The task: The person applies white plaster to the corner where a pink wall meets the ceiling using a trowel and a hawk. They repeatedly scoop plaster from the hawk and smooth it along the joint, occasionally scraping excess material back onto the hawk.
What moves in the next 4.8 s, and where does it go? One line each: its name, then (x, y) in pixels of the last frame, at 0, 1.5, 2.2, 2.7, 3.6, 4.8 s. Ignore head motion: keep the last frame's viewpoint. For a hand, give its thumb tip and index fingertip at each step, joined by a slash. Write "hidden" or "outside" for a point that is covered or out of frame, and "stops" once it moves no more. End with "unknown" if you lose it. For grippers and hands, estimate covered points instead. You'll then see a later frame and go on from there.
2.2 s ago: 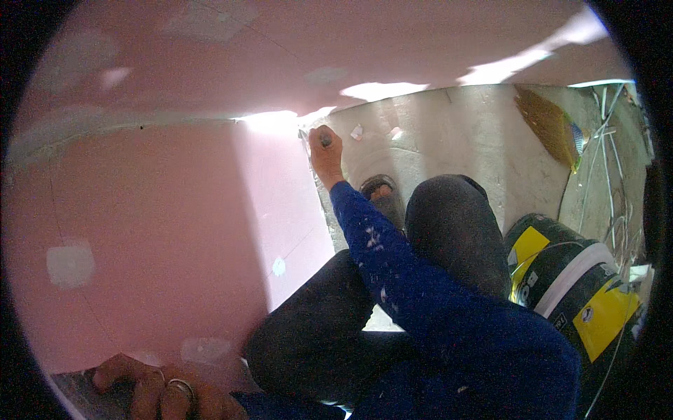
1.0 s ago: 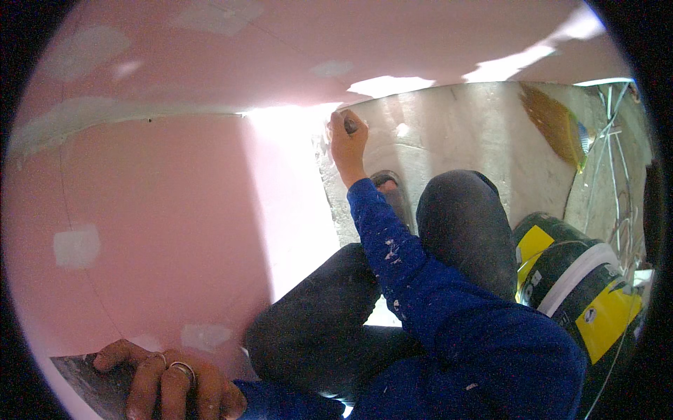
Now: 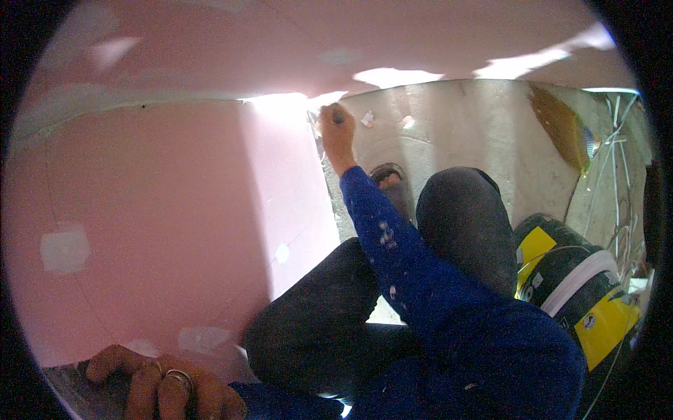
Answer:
rectangular metal plastering blade: (100, 399) (115, 410) (129, 409) (137, 411) (143, 417) (146, 401)
wide putty knife with handle: (336, 117) (353, 124) (354, 120) (336, 126) (340, 121) (417, 102)
left hand: (114, 402)/(84, 374) (116, 407)/(95, 383) (109, 356)/outside (115, 356)/outside (119, 383)/(114, 380) (102, 368)/(111, 371)
right hand: (324, 110)/(326, 122) (337, 110)/(337, 124) (341, 105)/(339, 118) (323, 124)/(326, 122) (326, 123)/(327, 122) (404, 102)/(412, 98)

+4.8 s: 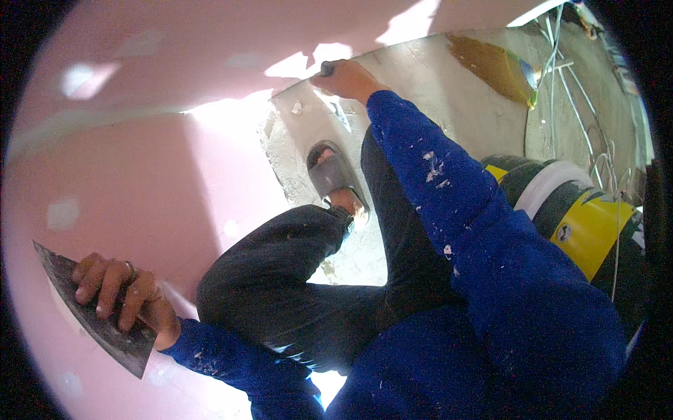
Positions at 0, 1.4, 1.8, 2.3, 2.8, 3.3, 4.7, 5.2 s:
rectangular metal plastering blade: (97, 313) (377, 62) (365, 110) (364, 123) (339, 144) (316, 157) (357, 118) outside
wide putty knife with handle: (329, 80) (273, 78) (271, 102) (277, 96) (243, 103) (237, 120) (221, 119) (283, 118)
left hand: (73, 287)/(75, 271) (306, 59)/(355, 40) (319, 93)/(353, 85) (316, 101)/(352, 99) (283, 120)/(325, 114) (270, 139)/(305, 123) (263, 136)/(303, 119) (287, 197)/(260, 134)
right hand: (313, 83)/(326, 79) (453, 63)/(438, 30) (451, 157)/(452, 122) (490, 254)/(488, 242) (494, 258)/(491, 248) (492, 251)/(488, 243) (368, 169)/(373, 138) unknown

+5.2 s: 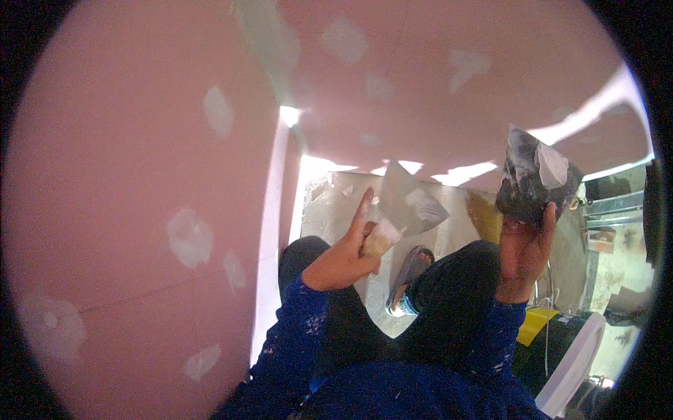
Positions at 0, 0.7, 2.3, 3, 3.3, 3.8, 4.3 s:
rectangular metal plastering blade: (536, 178) (439, 228) (381, 202) (311, 196) (309, 194) (300, 186) (305, 196)
wide putty knife with handle: (405, 208) (378, 214) (301, 224) (283, 283) stops
left hand: (379, 255)/(377, 206) (365, 259)/(364, 220) (309, 247)/(307, 242) (306, 303)/(292, 289) stops
right hand: (549, 209)/(541, 180) (454, 255)/(432, 217) (376, 181)/(370, 175) (311, 190)/(314, 188) (308, 179)/(310, 184) (299, 190)/(298, 187) (303, 188)/(303, 191)

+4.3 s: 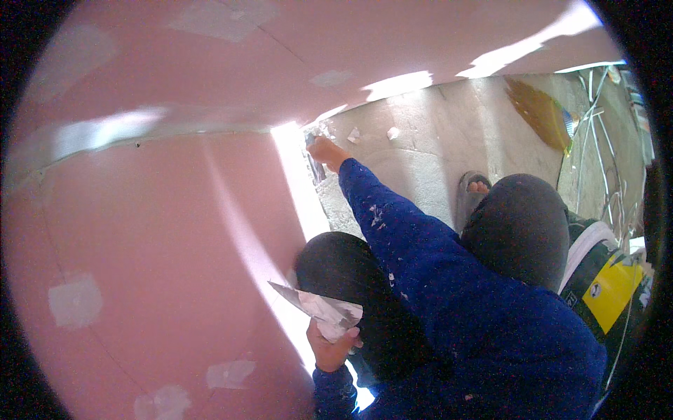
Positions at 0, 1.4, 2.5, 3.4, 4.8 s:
rectangular metal plastering blade: (314, 159) (306, 154) (310, 153) (307, 152) (250, 143)
wide putty knife with handle: (323, 311) (326, 312) (331, 309) (332, 308) (359, 234)
left hand: (355, 327)/(332, 308) (355, 330)/(337, 308) (359, 328)/(342, 309) (359, 327)/(342, 309) (383, 288)/(371, 249)
right hand: (307, 152)/(309, 154) (298, 148)/(301, 146) (302, 144)/(306, 143) (296, 142)/(301, 146) (300, 120)/(235, 123)

